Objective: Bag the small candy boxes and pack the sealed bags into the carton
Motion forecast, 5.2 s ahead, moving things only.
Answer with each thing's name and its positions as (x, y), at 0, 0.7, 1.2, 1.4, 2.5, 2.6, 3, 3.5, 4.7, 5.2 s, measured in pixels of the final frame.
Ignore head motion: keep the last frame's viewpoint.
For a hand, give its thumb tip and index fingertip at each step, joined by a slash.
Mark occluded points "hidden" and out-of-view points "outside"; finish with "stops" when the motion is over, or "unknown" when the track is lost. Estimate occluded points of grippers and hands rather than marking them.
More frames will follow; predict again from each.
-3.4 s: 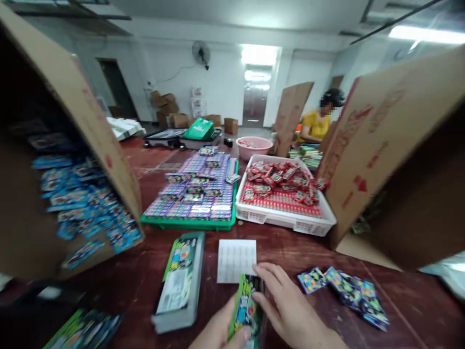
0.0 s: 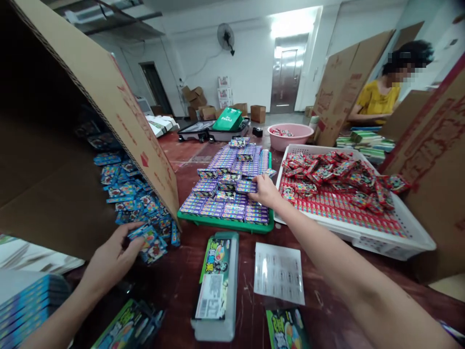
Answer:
blue candy box: (149, 242) (351, 317) (365, 300) (389, 338) outside outside outside stops
blue candy box: (153, 247) (340, 301) (348, 282) (350, 283) (352, 287) stops
left hand: (143, 236)/(143, 226) (347, 296)/(351, 286) (370, 320)/(366, 272) outside/(376, 303) outside outside (372, 264)/(371, 250) (394, 200)/(386, 192) outside outside
right hand: (250, 194)/(253, 183) outside outside/(437, 345) outside outside outside (462, 230)/outside outside outside outside

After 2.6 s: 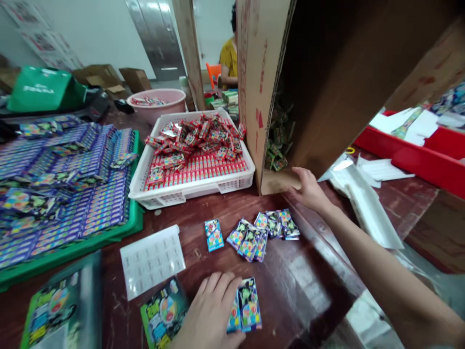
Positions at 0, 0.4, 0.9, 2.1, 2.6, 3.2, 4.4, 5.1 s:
green printed plastic bag: (166, 318) (166, 318) (166, 318) (166, 318) (166, 318) (188, 334) outside outside
blue candy box: (232, 310) (231, 301) (231, 301) (231, 301) (231, 301) (231, 301) (212, 334) (214, 329)
purple candy box: (249, 304) (249, 304) (249, 304) (249, 304) (249, 304) (254, 312) (229, 332) (226, 326)
red candy box: hidden hidden hidden (298, 298) hidden hidden (236, 319) (239, 327)
green candy box: hidden hidden (302, 274) (315, 276) (333, 280) (288, 270) stops
left hand: (242, 333)/(244, 285) (207, 218)/(209, 205) (227, 154)/(225, 149) (294, 272)/(277, 267) (322, 306)/(300, 274) outside outside/(177, 323) outside/(185, 318)
right hand: (287, 187)/(292, 169) (269, 158)/(273, 156) (309, 287)/(302, 256) (323, 307)/(323, 260) (336, 309)/(338, 262) outside/(243, 297) outside/(199, 307) outside/(211, 302)

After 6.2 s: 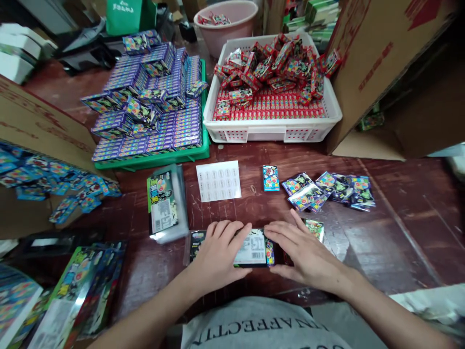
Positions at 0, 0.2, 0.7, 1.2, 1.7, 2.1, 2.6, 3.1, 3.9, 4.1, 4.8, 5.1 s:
green printed plastic bag: (230, 247) (231, 244) (230, 245) (227, 251) (225, 246) (225, 244) (220, 242) (218, 245) (214, 250) (213, 253) (215, 249) (220, 247)
purple candy box: (270, 249) (265, 243) (261, 236) hidden hidden hidden hidden hidden hidden hidden hidden hidden
red candy box: (291, 246) (293, 246) (288, 227) (267, 249) (262, 242) (261, 240) (255, 232) hidden hidden hidden hidden hidden
green candy box: (314, 231) (311, 231) (302, 232) (284, 244) (283, 241) (278, 238) (278, 221) (269, 233) (279, 221) (279, 220) (266, 226) (265, 215)
left hand: (247, 268)/(251, 227) (246, 268)/(247, 226) (247, 262)/(244, 223) (246, 271)/(243, 230) (245, 267)/(242, 226) (247, 263)/(243, 223) (244, 257)/(237, 218) (243, 259)/(238, 221) (236, 258)/(227, 224) (238, 263)/(229, 227) (231, 220)/(235, 231) (234, 222)/(240, 213)
right hand: (273, 265)/(262, 234) (288, 274)/(283, 224) (286, 243)/(289, 216) (271, 270)/(261, 234) (276, 271)/(266, 219) (282, 248)/(267, 219) (279, 238)/(269, 209) (275, 247)/(260, 218) (267, 243)/(262, 207) (279, 237)/(266, 208) (267, 235)/(247, 212) (267, 239)/(245, 198)

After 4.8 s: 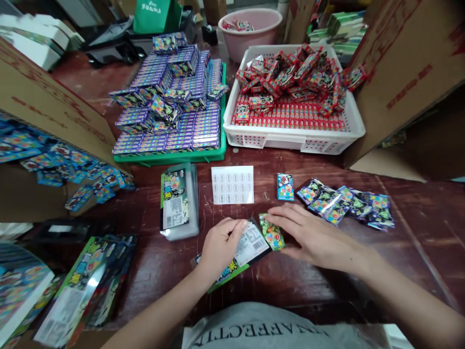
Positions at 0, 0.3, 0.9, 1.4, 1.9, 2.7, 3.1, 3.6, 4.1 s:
green printed plastic bag: (236, 254) (242, 253) (234, 253) (222, 247) (214, 252) (220, 228) stops
green candy box: (272, 232) (269, 220) hidden hidden hidden hidden hidden hidden hidden
left hand: (247, 224)/(249, 236) (251, 226)/(255, 218) (239, 238)/(236, 219) (230, 222)/(232, 222) (232, 224)/(233, 225) (226, 186)/(226, 166) (221, 172)/(221, 174) (217, 167)/(219, 172) (218, 167)/(218, 169)
right hand: (283, 244)/(265, 218) (284, 247)/(265, 204) (260, 229)/(251, 224) (257, 229)/(256, 228) (247, 222)/(251, 225) (237, 181)/(236, 162) (244, 172)/(249, 176) (251, 162)/(251, 172) (251, 163)/(253, 167)

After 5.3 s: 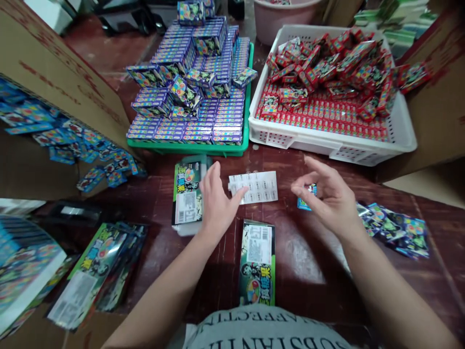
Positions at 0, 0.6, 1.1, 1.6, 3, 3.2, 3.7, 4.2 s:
green printed plastic bag: (257, 264) (258, 276) (261, 283) (255, 287) (278, 297) (275, 298) (277, 312) (279, 322)
left hand: (244, 191)/(227, 168) (256, 230)/(255, 231) (258, 238)/(263, 239) (255, 244)/(250, 239) (263, 242)/(262, 233) (264, 246)/(266, 234) (270, 245)/(268, 247) (273, 261)/(275, 253)
right hand: (298, 192)/(305, 161) (289, 220)/(290, 191) (272, 241)/(275, 204) (265, 240)/(261, 213) (295, 253)/(312, 222) (295, 251)/(318, 215) (293, 249)/(316, 200) (301, 282)/(297, 271)

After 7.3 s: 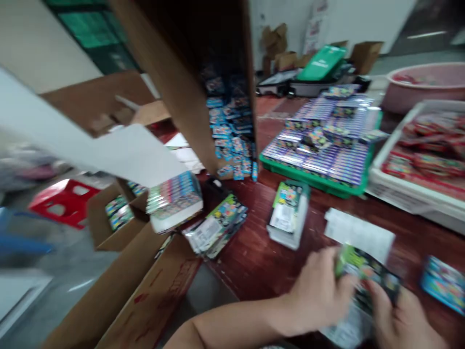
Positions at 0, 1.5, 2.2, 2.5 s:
green printed plastic bag: (287, 207) (287, 207) (325, 285) (321, 282)
blue candy box: (443, 284) (423, 303) outside outside
left hand: (352, 281)/(339, 261) (433, 319)/outside (385, 345)/(443, 324) (373, 334)/(410, 310)
right hand: (360, 285)/(363, 282) outside outside outside

